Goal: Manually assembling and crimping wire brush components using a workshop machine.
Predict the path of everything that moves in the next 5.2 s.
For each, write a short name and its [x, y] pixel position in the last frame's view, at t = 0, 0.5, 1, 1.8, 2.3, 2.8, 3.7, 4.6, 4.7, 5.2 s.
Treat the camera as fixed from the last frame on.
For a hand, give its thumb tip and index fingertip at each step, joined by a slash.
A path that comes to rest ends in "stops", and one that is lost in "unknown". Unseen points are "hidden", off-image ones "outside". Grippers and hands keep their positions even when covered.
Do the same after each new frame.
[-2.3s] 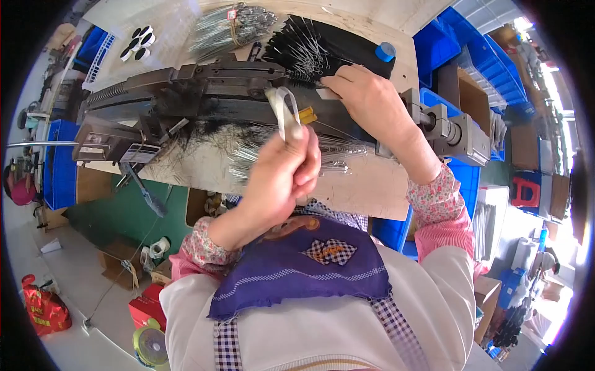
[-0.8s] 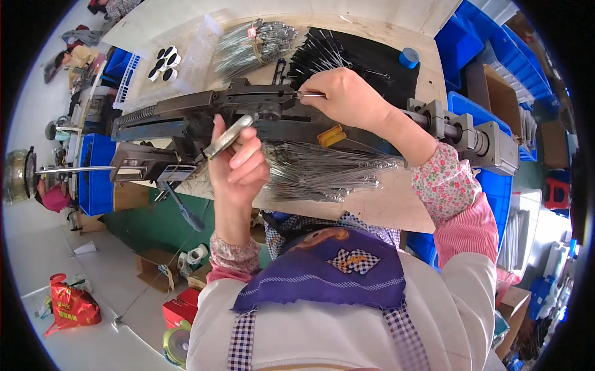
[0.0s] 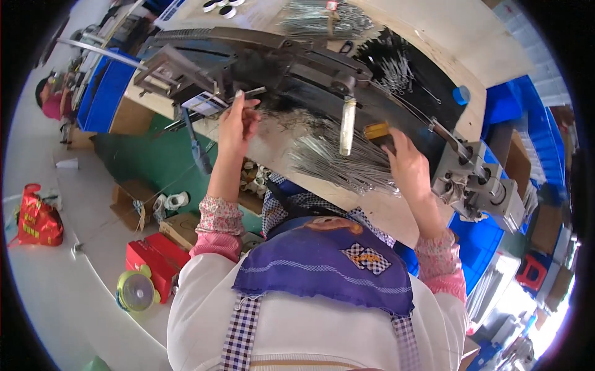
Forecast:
small yellow bristle tray: [377, 131] [398, 119] [428, 103] [394, 99] [382, 96] [384, 90] hidden [397, 124] [402, 138] [402, 138]
small flat metal plate: [383, 142] hidden hidden hidden [389, 89] [390, 85] [375, 89] [414, 203] [419, 202] [394, 177]
left hand: [242, 94]/[257, 105] [418, 126]/[414, 144] [384, 93]/[389, 109] [364, 81]/[412, 103] [350, 76]/[404, 95] [350, 73]/[395, 93] [341, 71]/[391, 89] [392, 126]/[397, 122] [404, 180]/[409, 150] [322, 164]/[340, 154]
right hand: [390, 153]/[393, 132] [392, 137]/[399, 137] [445, 108]/[446, 98] [410, 86]/[401, 75] [403, 94]/[399, 87] [408, 95]/[403, 89] [393, 99]/[385, 90] [402, 203]/[410, 190] [411, 197]/[409, 193] [386, 173]/[373, 179]

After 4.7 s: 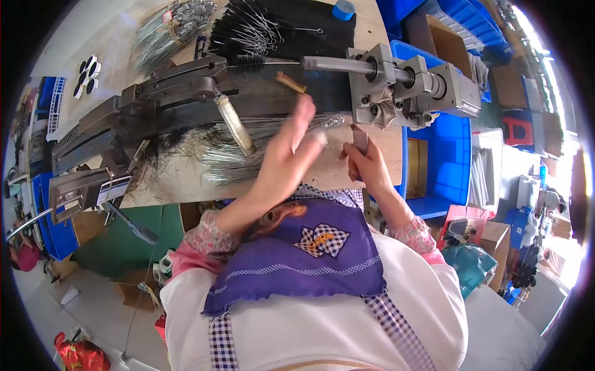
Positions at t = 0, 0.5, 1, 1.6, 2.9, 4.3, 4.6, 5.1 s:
small yellow bristle tray: [291, 83] [291, 83] [291, 83] [291, 83] [291, 83] hidden [303, 88] [380, 97]
small flat metal plate: [360, 140] [315, 134] [333, 139] [443, 155] hidden hidden hidden [400, 83]
blue-handled feeder lever: [140, 231] [140, 231] [140, 231] [116, 212] [137, 235] stops
looped wire brush stem: [265, 62] [265, 62] [265, 62] [265, 62] [252, 34] hidden hidden hidden
looped wire brush stem: hidden hidden hidden hidden [176, 183] [257, 64] stops
left hand: [319, 136]/[311, 100] [241, 164]/[250, 146] [175, 210]/[164, 199] [152, 205]/[119, 206] [182, 192]/[199, 193] [198, 135]/[211, 140] [137, 159]/[152, 153] [295, 85]/[308, 112]
right hand: [348, 140]/[346, 137] [304, 136]/[295, 149] [316, 142]/[318, 146] [422, 140]/[419, 143] [288, 38]/[280, 30] [272, 93]/[261, 85] [299, 80]/[306, 72] [377, 79]/[373, 82]

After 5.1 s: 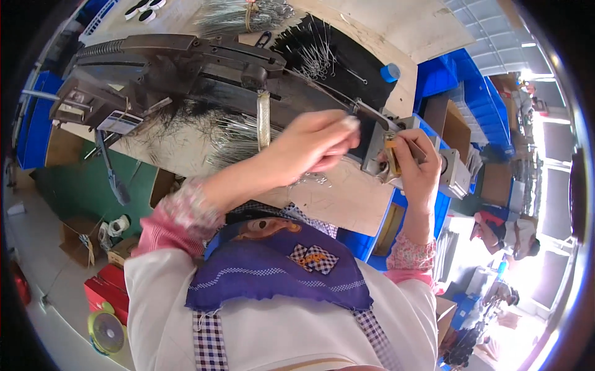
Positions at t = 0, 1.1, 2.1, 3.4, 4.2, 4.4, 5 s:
small yellow bristle tray: [392, 156] [315, 86] [304, 82] [300, 69] [302, 86] [319, 106] [299, 131]
small flat metal plate: [416, 151] hidden [322, 72] hidden hidden hidden [360, 174]
blue-handled feeder lever: [116, 185] [116, 185] [116, 185] [116, 185] [116, 185] [116, 185] [92, 180]
left hand: [343, 119]/[340, 145] [308, 88]/[318, 104] [264, 73]/[318, 80] [251, 68]/[304, 78] [275, 65]/[306, 80] [300, 101]/[309, 97] [101, 194]/[72, 194]
right hand: [399, 141]/[395, 142] [327, 88]/[320, 82] [338, 86]/[330, 69] [325, 84]/[316, 77] [329, 123]/[333, 108] [316, 172]/[314, 160] [345, 174]/[354, 168]

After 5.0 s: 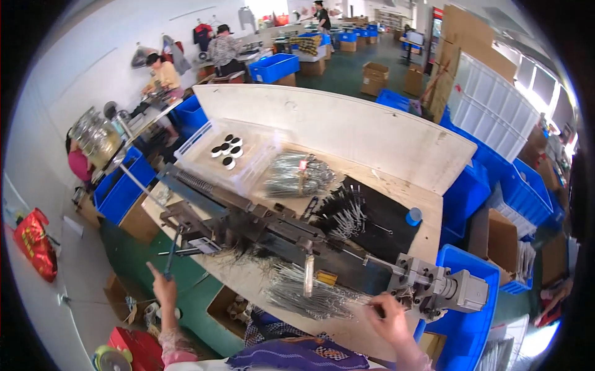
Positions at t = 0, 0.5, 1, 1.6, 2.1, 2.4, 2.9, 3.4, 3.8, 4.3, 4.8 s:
small yellow bristle tray: [326, 277] [326, 277] [326, 277] [326, 277] [326, 277] [326, 277] [326, 277] [338, 267] [353, 292] [388, 271] [371, 231]
small flat metal plate: [378, 310] [363, 290] [356, 256] [353, 249] [350, 244] [329, 239] [324, 241] [351, 250] [375, 258] [408, 268] hidden
tape-wrapped clamp lever: [309, 275] [309, 275] [316, 256] [261, 249] [261, 249] [261, 249] [300, 265] [305, 268] stops
blue-handled feeder lever: [169, 266] [188, 281] [188, 281] [188, 281] [188, 281] [188, 281] [188, 281] [194, 265] [200, 278] stops
looped wire brush stem: [346, 249] [346, 249] [346, 234] [346, 219] hidden hidden hidden hidden hidden hidden hidden
looped wire brush stem: hidden hidden [320, 241] [329, 241] [337, 241] [320, 234] [331, 241] [342, 248] stops
left hand: [173, 279]/[149, 264] [322, 313]/[330, 312] [327, 274]/[329, 281] [329, 295]/[325, 298] [326, 238]/[328, 236] [302, 269]/[310, 276] [316, 268]/[313, 258] [196, 276]/[194, 268] [234, 243]/[247, 250] [359, 263]/[357, 278] [344, 246]/[347, 257]
right hand: [367, 310]/[373, 305] [351, 287]/[352, 278] [362, 258]/[359, 251] [361, 224]/[363, 219] [343, 250]/[343, 240] [324, 240]/[325, 234] [326, 241]/[326, 237] [343, 266]/[348, 262] [352, 284]/[359, 288] [391, 261]/[392, 268] [379, 225]/[378, 221]

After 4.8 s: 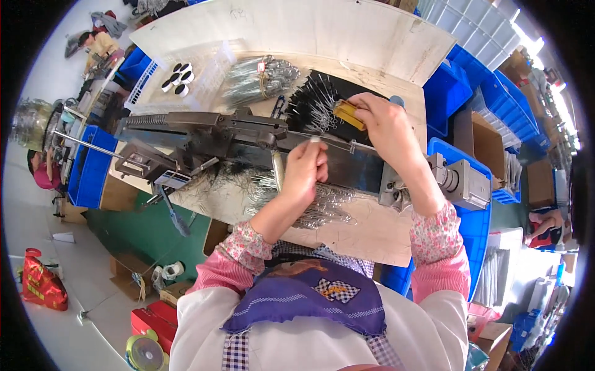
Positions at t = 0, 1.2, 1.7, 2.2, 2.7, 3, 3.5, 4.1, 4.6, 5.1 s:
small yellow bristle tray: [350, 115] [300, 126] [306, 135] [306, 134] [303, 134] [301, 134] [329, 158] stops
small flat metal plate: hidden [293, 136] [308, 131] [312, 127] [311, 125] [335, 137] [378, 159] [428, 190] [359, 148] [329, 146]
blue-handled feeder lever: [178, 220] [178, 220] [178, 220] [178, 220] [178, 220] [178, 220] [178, 220] [165, 199] [166, 214] [166, 214]
left hand: [321, 138]/[328, 151] [271, 133]/[318, 131] [269, 136]/[313, 134] [269, 129]/[315, 132] [261, 133]/[302, 140] [266, 125]/[307, 132] [294, 194]/[308, 168] [194, 214]/[171, 194] [277, 185]/[284, 194] [215, 179]/[230, 177]
right hand: [358, 108]/[356, 104] [318, 144]/[304, 132] [321, 133]/[319, 130] [324, 130]/[321, 125] [327, 135]/[325, 124] [326, 143]/[323, 133] [329, 222]/[322, 216] [401, 187]/[403, 182] [363, 150]/[356, 141] [341, 142]/[336, 135]

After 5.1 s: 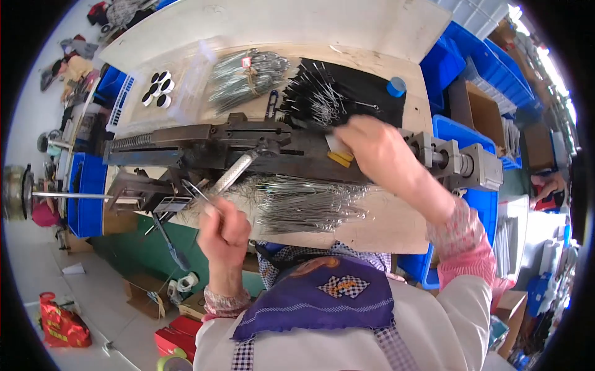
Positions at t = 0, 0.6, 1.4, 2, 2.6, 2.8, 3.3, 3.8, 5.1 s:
small yellow bristle tray: [340, 158] [340, 158] [344, 165] [346, 169] [430, 171] [425, 198] [310, 132] [328, 134] [313, 136]
small flat metal plate: [337, 145] [327, 138] [314, 150] [371, 163] [434, 182] [454, 190] [394, 140] [338, 106] [310, 120]
tape-wrapped clamp lever: [235, 171] [235, 171] [285, 182] [285, 180] [285, 180] [285, 180] [285, 180] [285, 180] hidden
blue-handled feeder lever: [177, 254] [177, 254] [177, 254] [163, 234] [188, 244] stops
looped wire brush stem: [198, 193] [316, 128] [325, 137] stops
left hand: [218, 205]/[235, 201] [302, 145]/[305, 140] [280, 178]/[281, 185] [202, 220]/[192, 216] [305, 170]/[316, 184] [351, 147]/[357, 162] [321, 135]/[333, 146] [314, 132]/[346, 135] [275, 137]/[319, 127]
right hand: [349, 138]/[343, 131] [335, 138]/[331, 132] [322, 151]/[316, 143] [351, 161]/[357, 156] [431, 157]/[427, 160] [427, 174]/[426, 176] [328, 123]/[319, 115] stops

